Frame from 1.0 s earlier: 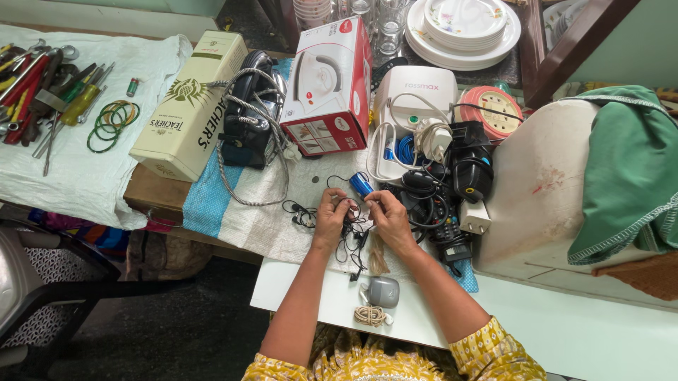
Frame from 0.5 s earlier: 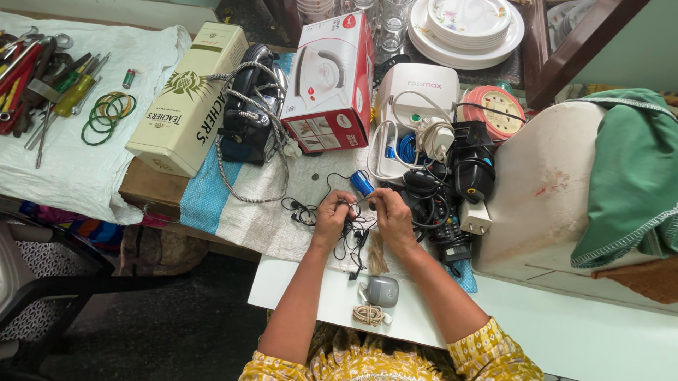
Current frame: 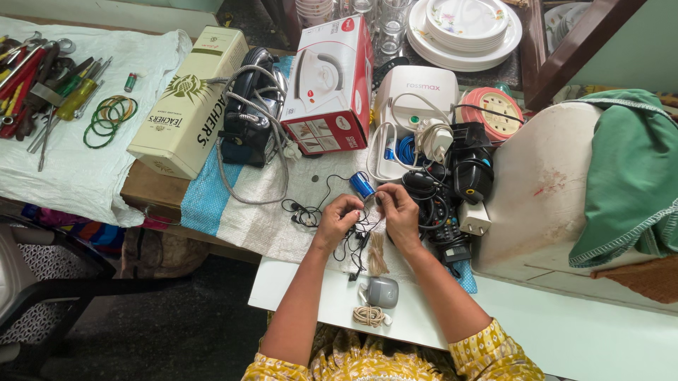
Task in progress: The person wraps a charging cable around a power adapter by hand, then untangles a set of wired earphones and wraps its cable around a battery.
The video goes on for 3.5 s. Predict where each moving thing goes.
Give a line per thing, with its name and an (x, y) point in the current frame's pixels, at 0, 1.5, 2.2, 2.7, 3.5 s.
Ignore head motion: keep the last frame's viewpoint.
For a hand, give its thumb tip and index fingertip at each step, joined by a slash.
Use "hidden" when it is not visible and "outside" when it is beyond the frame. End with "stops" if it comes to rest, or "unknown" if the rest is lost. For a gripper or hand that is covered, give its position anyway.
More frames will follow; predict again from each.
black wired earphones: (337, 225) (336, 225) (325, 231) (319, 228) (321, 208)
grey power adapter: (382, 292) (382, 292) (406, 261) (395, 273) hidden
coiled beige cable: (369, 315) (369, 315) (377, 275) (362, 221) hidden
tan cord bundle: (377, 255) (377, 255) (381, 237) (378, 222) (369, 184)
left hand: (358, 212)/(359, 207) (344, 203)/(348, 197) (365, 227)/(361, 209) (346, 224)/(334, 198) (351, 217)/(352, 208)
right hand: (379, 194)/(377, 190) (393, 288)/(390, 272) (396, 277)/(403, 263) (397, 211)/(401, 188) (364, 221)/(355, 208)

